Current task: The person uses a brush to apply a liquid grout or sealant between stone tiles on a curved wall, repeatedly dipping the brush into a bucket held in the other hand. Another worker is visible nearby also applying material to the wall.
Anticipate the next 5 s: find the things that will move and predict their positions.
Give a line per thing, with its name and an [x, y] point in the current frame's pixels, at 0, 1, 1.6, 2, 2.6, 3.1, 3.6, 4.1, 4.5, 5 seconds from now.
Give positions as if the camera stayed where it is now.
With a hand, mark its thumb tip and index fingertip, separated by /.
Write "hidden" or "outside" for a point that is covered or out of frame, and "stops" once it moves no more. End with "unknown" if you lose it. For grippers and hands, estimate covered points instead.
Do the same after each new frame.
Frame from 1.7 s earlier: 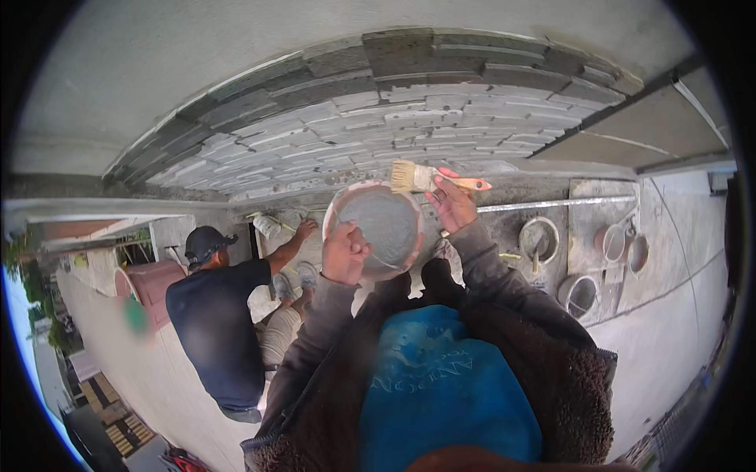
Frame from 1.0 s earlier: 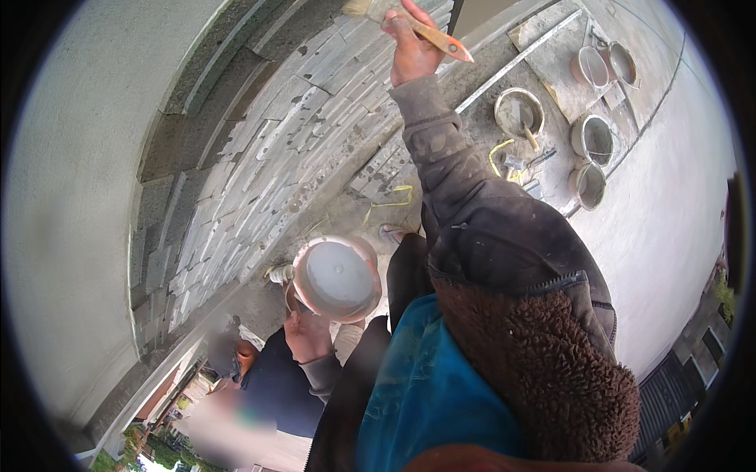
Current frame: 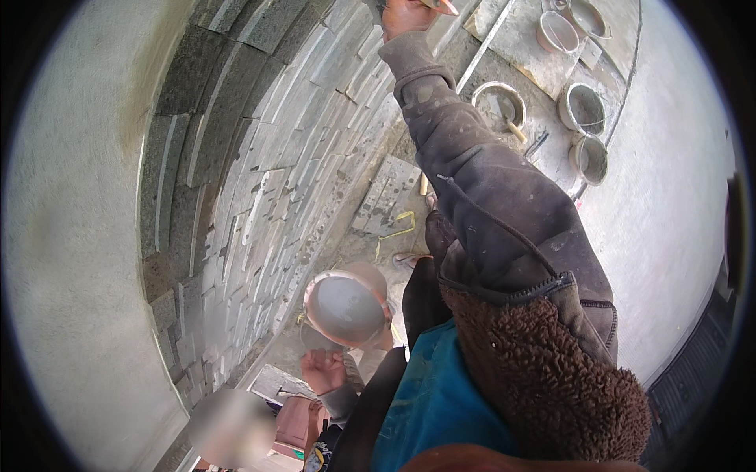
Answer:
wooden paintbrush with orange-tipped handle: [430, 4] [255, 215] [278, 270] [307, 296] [338, 310] [243, 267] [263, 241] [245, 272] [245, 278] [243, 278]
orange bucket of grey liquid: [348, 308] [339, 306] [320, 333] [319, 347] [307, 354] [322, 343] [340, 362] [334, 357] [334, 354] [342, 357]
left hand: [305, 351]/[311, 360] [319, 335]/[322, 339] [313, 345]/[316, 342] [310, 350]/[315, 344] [303, 360]/[307, 355] [316, 371]/[320, 369] [328, 385]/[331, 385] [322, 385]/[326, 384] [319, 382]/[324, 381] [328, 384]/[332, 384]
right hand: outside [249, 224]/[241, 224] [278, 285]/[269, 272] [308, 305]/[303, 296] [341, 311]/[330, 312] [247, 271]/[240, 268] [253, 246]/[249, 248] [236, 275]/[241, 265] [229, 280]/[235, 273] [237, 280]/[234, 279]

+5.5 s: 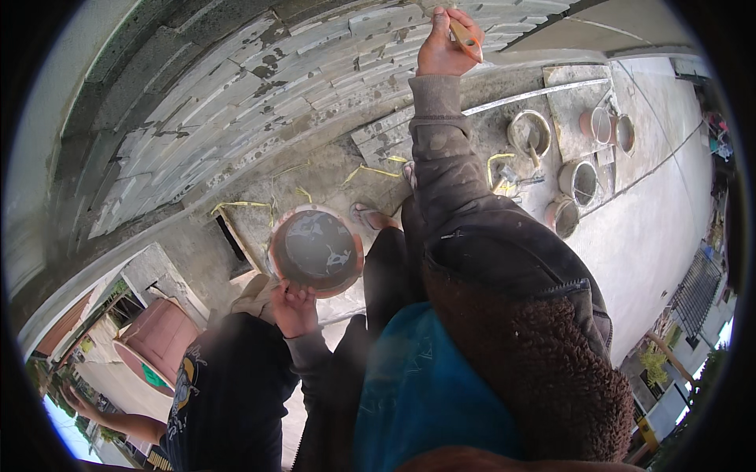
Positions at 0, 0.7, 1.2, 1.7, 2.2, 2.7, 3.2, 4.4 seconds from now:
wooden paintbrush with orange-tipped handle: [459, 33] [383, 108] [442, 135] [523, 15] [427, 23] [429, 32] [381, 48] [296, 109]
orange bucket of grey liquid: [317, 251] [346, 228] [423, 183] [448, 176] [428, 191] [422, 192] [417, 204] [354, 242]
left hand: [277, 286]/[284, 286] [310, 251]/[313, 254] [372, 207]/[379, 214] [399, 208]/[407, 215] [384, 222]/[388, 232] [375, 228]/[384, 239] [376, 242]/[384, 246] [342, 262]/[348, 266]
right hand: [422, 14]/[432, 15] [372, 120]/[371, 113] [440, 137]/[436, 130] [526, 10]/[525, 13] [423, 27]/[431, 16] [418, 35]/[429, 26] [382, 48]/[388, 40] [289, 122]/[284, 113]

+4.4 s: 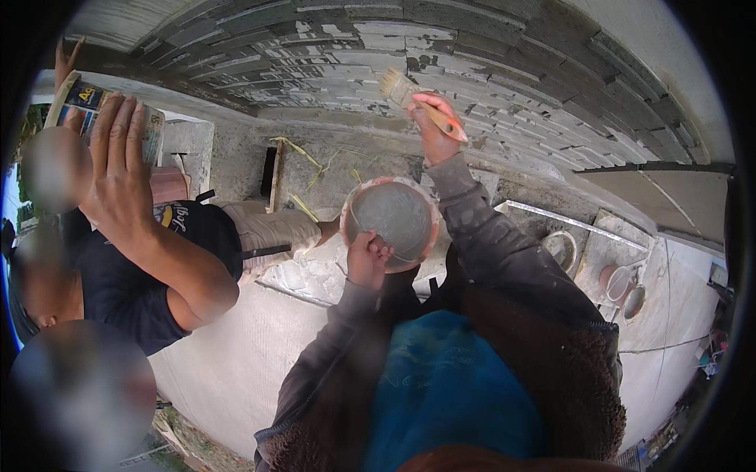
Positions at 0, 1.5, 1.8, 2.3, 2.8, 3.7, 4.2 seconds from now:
wooden paintbrush with orange-tipped handle: [423, 104] [323, 56] [430, 66] [356, 50] [428, 38] [547, 212] [421, 277]
orange bucket of grey liquid: [390, 223] [357, 235] [362, 237] [373, 242] [394, 247] [414, 273] [417, 297]
left hand: [370, 231]/[371, 237] [351, 243]/[350, 245] [347, 246]/[350, 245] [363, 247]/[360, 253] [373, 250]/[371, 253] [374, 273]/[375, 283] [380, 299]/[382, 304]
right hand: [412, 108]/[413, 100] [324, 61]/[319, 60] [414, 64]/[413, 60] [349, 62]/[341, 56] [410, 43]/[411, 38] [533, 213]/[536, 207] [420, 287]/[413, 279]

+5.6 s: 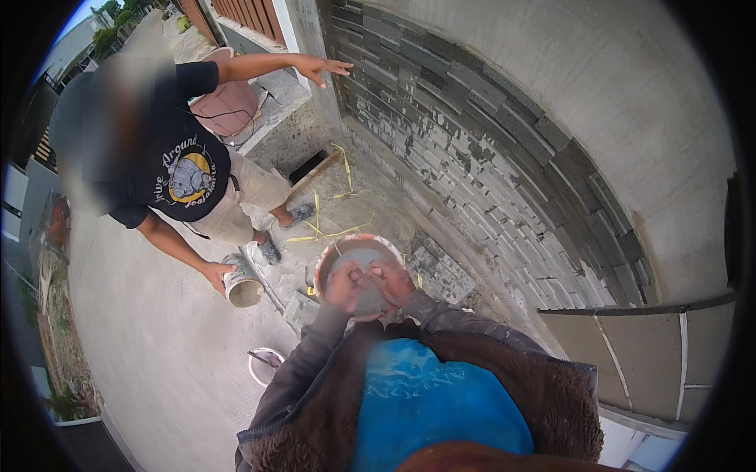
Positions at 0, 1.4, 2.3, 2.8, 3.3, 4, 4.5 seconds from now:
wooden paintbrush with orange-tipped handle: [371, 274] [696, 180] [644, 172] [593, 153] [420, 270] [424, 298] [431, 323]
orange bucket of grey liquid: [359, 276] [383, 282] [384, 265] [381, 262] [409, 282] [418, 317] [412, 323]
left hand: [353, 263]/[354, 267] [360, 258]/[361, 262] [368, 252]/[367, 256] [365, 248]/[368, 253] [388, 260]/[389, 266] [414, 288]/[416, 291] [411, 293]/[411, 297]
right hand: [368, 276]/[370, 270] [694, 175]/[698, 178] [638, 173]/[644, 173] [585, 159]/[589, 155] [412, 275]/[414, 269] [415, 302]/[417, 298] [422, 322]/[424, 313]

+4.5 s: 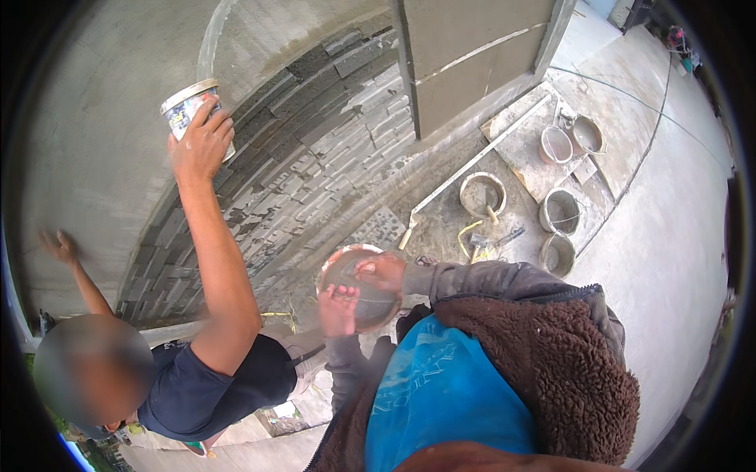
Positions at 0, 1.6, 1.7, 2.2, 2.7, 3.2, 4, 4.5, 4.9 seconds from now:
wooden paintbrush with orange-tipped handle: [365, 269] [355, 271] [352, 267] [280, 198] [243, 210] [226, 237] [253, 226] [221, 254] [226, 342]
orange bucket of grey liquid: [359, 288] [344, 278] [342, 277] [304, 296] [283, 330] [268, 343] [243, 343] [238, 345] [219, 343]
left hand: [327, 287]/[333, 287] [322, 304]/[327, 300] [321, 304]/[326, 301] [293, 322]/[296, 319] [277, 354]/[281, 352] [258, 369]/[262, 367] [232, 366]/[237, 367] [224, 361]/[227, 362] [204, 349]/[207, 347]
right hand: [361, 279]/[356, 275] [355, 271]/[354, 270] [352, 264]/[351, 263] [275, 206]/[276, 199] [244, 216]/[239, 216] [230, 241]/[226, 241] [241, 230]/[241, 228] [222, 256]/[222, 253] [218, 331]/[218, 327]

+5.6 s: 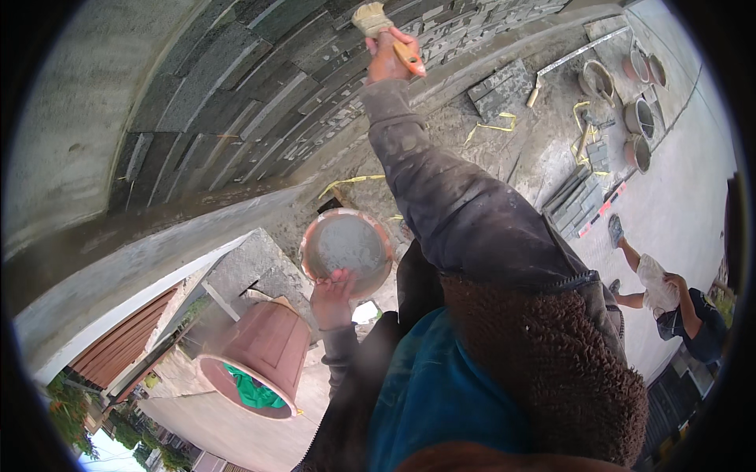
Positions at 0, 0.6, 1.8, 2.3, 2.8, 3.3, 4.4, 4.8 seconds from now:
wooden paintbrush with orange-tipped handle: [389, 39] [389, 239] [529, 221] [533, 218] [533, 218] [533, 218] hidden hidden
orange bucket of grey liquid: [347, 254] [387, 241] [535, 208] stops
left hand: [323, 281]/[325, 278] [349, 254]/[358, 251] [522, 202]/[519, 203] [468, 242]/[463, 241] [538, 302]/[531, 298] [565, 327]/[558, 322] [649, 202]/[643, 202] [621, 152]/[614, 146]
right hand: [377, 33]/[383, 33] [386, 230]/[385, 224] [475, 304]/[483, 297] [497, 310]/[507, 304] [513, 380]/[508, 376] [564, 386]/[556, 384] [670, 288]/[666, 288] [687, 268]/[686, 275]

